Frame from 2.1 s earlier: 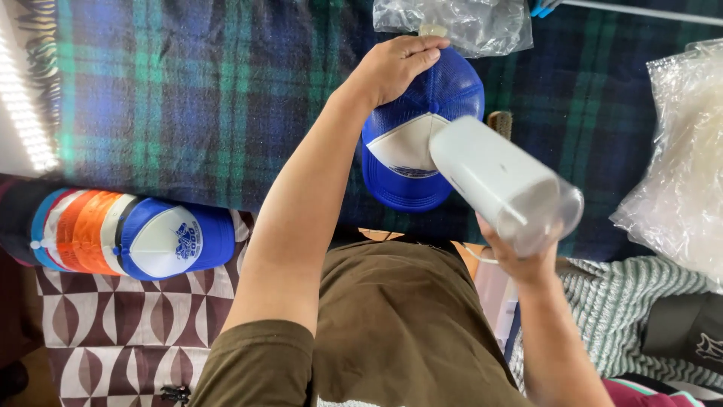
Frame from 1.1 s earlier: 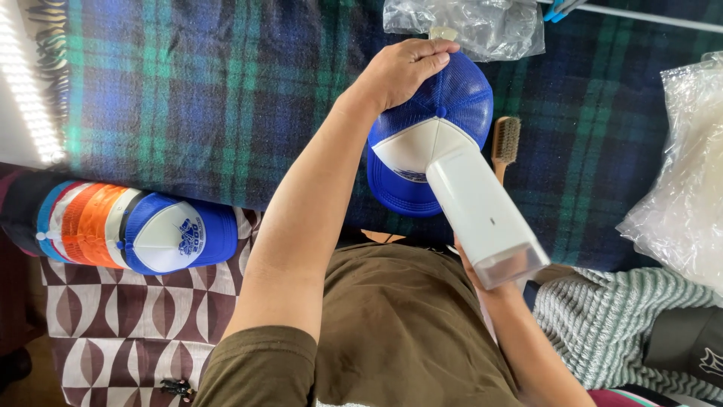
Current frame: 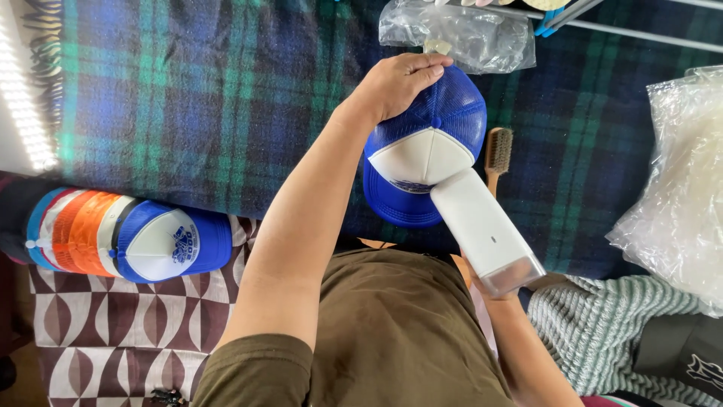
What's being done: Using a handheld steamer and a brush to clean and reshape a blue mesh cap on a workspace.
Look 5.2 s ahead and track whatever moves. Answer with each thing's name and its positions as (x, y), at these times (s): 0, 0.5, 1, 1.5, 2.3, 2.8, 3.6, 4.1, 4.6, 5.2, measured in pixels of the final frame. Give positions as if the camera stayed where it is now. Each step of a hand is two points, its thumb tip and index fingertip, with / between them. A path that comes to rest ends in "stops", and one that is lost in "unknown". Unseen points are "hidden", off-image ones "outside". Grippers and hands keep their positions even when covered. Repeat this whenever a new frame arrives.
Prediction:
white handheld steamer: (486, 231) (503, 202) (502, 216) (434, 238) (405, 238) (504, 212) (340, 196) (455, 231) (511, 211) (358, 204)
left hand: (438, 69)/(451, 60) (436, 71)/(449, 61) (359, 183)/(367, 175) (364, 189)/(373, 189) (365, 192)/(370, 188) (364, 187)/(371, 184) (353, 186)/(373, 189) (359, 182)/(370, 184) (361, 183)/(371, 185) (368, 182)/(379, 183)
right hand: (438, 230)/(469, 193) (474, 235)/(497, 205) (467, 244)/(484, 221) (451, 277)/(462, 259) (428, 259)/(441, 242) (508, 245)/(521, 213) (368, 225)/(386, 201) (481, 257)/(484, 241) (515, 243)/(522, 219) (382, 228)/(396, 205)

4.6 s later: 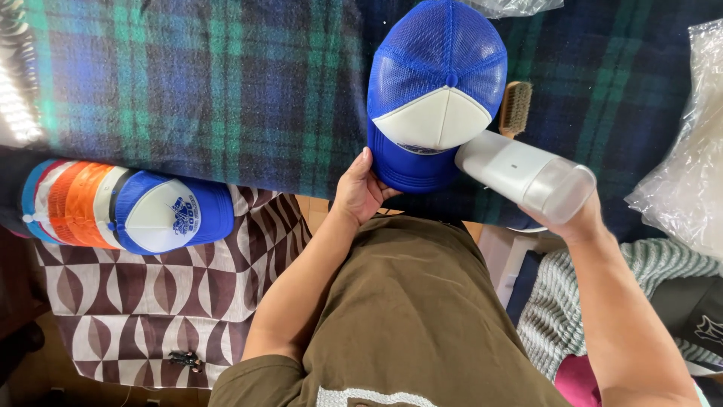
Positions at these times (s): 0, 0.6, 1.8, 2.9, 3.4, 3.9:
white handheld steamer: (524, 175) (362, 172) (547, 114) (570, 68) (618, 121) (250, 26)
left hand: (365, 148)/(376, 151) (372, 147)/(384, 148) outside outside (489, 177)/(496, 131) (309, 101)/(272, 79)
right hand: (527, 208)/(537, 183) (388, 196)/(404, 172) (538, 169)/(579, 128) (571, 93)/(562, 100) (545, 164)/(538, 170) (447, 140)/(462, 119)

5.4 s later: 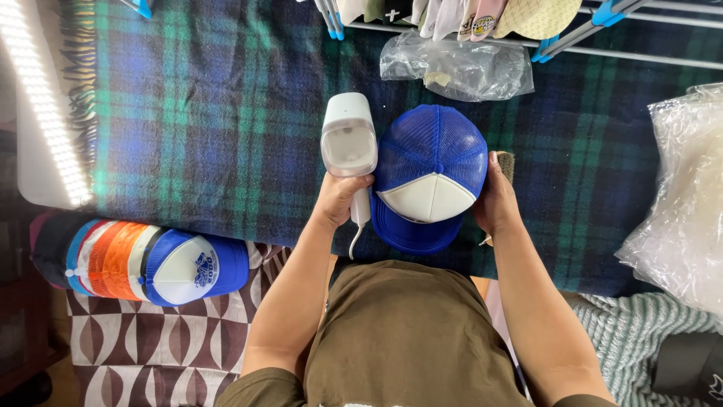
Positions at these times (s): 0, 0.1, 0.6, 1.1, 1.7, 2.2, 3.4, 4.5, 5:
white handheld steamer: (349, 138) (345, 138) (290, 159) (315, 149) (509, 99) (545, 75) (592, 154) (477, 28) (560, 118)
wooden brush: (505, 170) (505, 170) (503, 179) (481, 101) (530, 161) (528, 171) (528, 210) (495, 126) (525, 189)
left hand: (381, 179)/(367, 159) (376, 178)/(363, 160) (326, 201)/(322, 207) (295, 197)/(282, 200) (470, 137)/(445, 105) (537, 46)/(536, 47) (520, 159)/(521, 167) (446, 70)/(416, 44) (491, 144)/(485, 134)
right hand: (492, 158)/(467, 155) (491, 160)/(464, 157) (496, 212)/(509, 209) (491, 135)/(488, 126) (529, 194)/(531, 183) (537, 213)/(536, 192) (522, 215)/(521, 211) (500, 161)/(497, 146) (527, 207)/(522, 196)

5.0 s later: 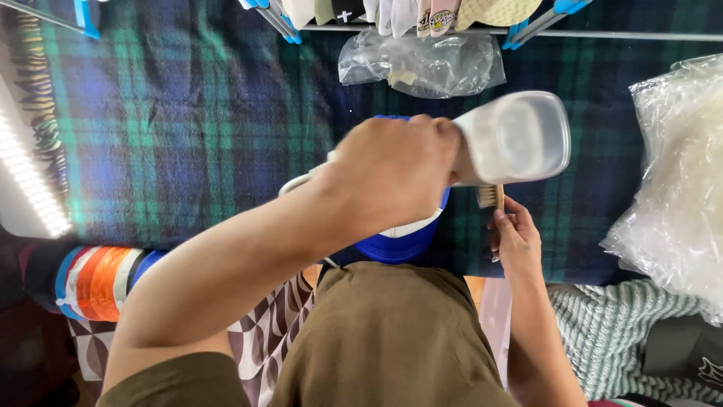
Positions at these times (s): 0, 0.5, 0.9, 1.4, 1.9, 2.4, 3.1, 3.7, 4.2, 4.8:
white handheld steamer: (506, 139) (554, 126) (374, 28) (404, 122) (339, 61) (261, 119) (352, 59) (270, 127) (337, 125) (297, 111)
wooden brush: (493, 197) (490, 196) (426, 174) (455, 159) (479, 146) (404, 90) (470, 130) (365, 140) (424, 76) (458, 128)
left hand: (437, 169)/(432, 156) (519, 150)/(518, 129) (353, 86)/(336, 45) (378, 171)/(347, 145) (319, 76)/(305, 90) (257, 145)/(261, 148) (335, 81)/(328, 83) (264, 148)/(272, 152) (321, 181)/(300, 160) (281, 129)/(290, 140)
right hand: (499, 211)/(496, 198) (496, 215)/(497, 204) (462, 205)/(456, 182) (481, 153)/(477, 162) (497, 176)/(497, 157) (432, 97)/(427, 81) (490, 153)/(492, 137) (400, 133)/(390, 127) (448, 102)/(449, 83) (486, 152)/(488, 135)

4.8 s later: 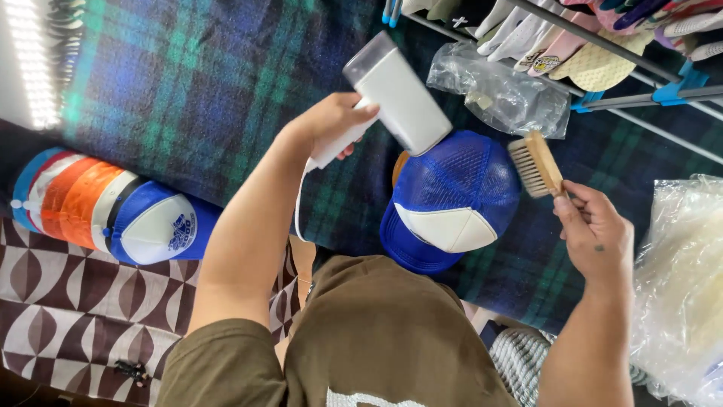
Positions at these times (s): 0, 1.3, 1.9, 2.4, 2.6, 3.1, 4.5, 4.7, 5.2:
white handheld steamer: (395, 96) (358, 183) (349, 184) (429, 204) (453, 171) (346, 180) (304, 148) (286, 148) (366, 148)
wooden brush: (539, 168) (520, 122) (521, 122) (519, 121) (520, 122) (522, 122) (413, 150) (473, 102) (519, 140)
left hand: (375, 108)/(372, 121) (347, 210)/(349, 219) (335, 201)/(338, 200) (393, 231)/(381, 213) (421, 214)/(405, 165) (337, 203)/(335, 200) (296, 172)/(299, 172) (279, 177)/(283, 183) (349, 187)/(323, 209)
right hand: (561, 201)/(564, 185) (531, 157)/(539, 142) (531, 158)/(539, 144) (529, 156)/(538, 142) (529, 157)/(538, 142) (532, 157)/(541, 143) (436, 149)/(433, 147) (503, 101)/(504, 116) (537, 173)/(543, 160)

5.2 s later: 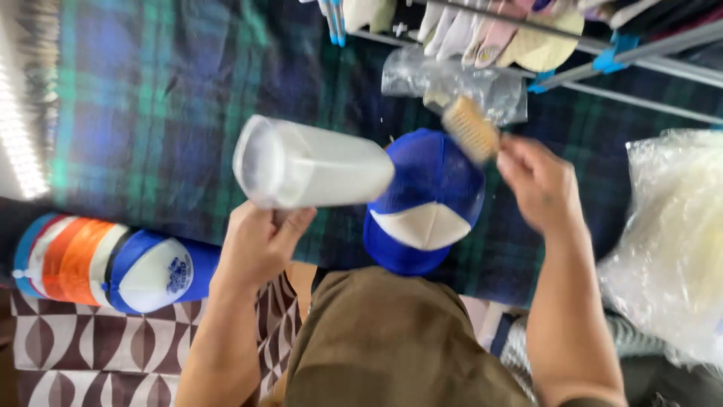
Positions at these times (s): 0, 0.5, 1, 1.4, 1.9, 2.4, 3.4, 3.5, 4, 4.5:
white handheld steamer: (312, 165) (509, 127) (572, 95) (415, 141) (318, 246) (290, 157) (301, 151) stops
wooden brush: (473, 130) (493, 192) (520, 211) (512, 203) (500, 217) (493, 196) (500, 192) stops
left hand: (309, 204)/(289, 229) (450, 174)/(425, 147) (527, 119)/(513, 99) (392, 185)/(357, 216) (312, 267)/(321, 272) (304, 175)/(294, 179) (319, 186)/(292, 175) (343, 194)/(331, 175) (372, 170)/(374, 155) (377, 171)/(375, 162)
right hand: (496, 159)/(500, 145) (503, 217)/(502, 209) (515, 246)/(514, 233) (509, 224)/(504, 220) (500, 230)/(492, 226) (490, 209)/(499, 204) (486, 208)/(489, 201) (486, 201)/(478, 184) (489, 179)/(458, 168) (489, 188)/(476, 187)

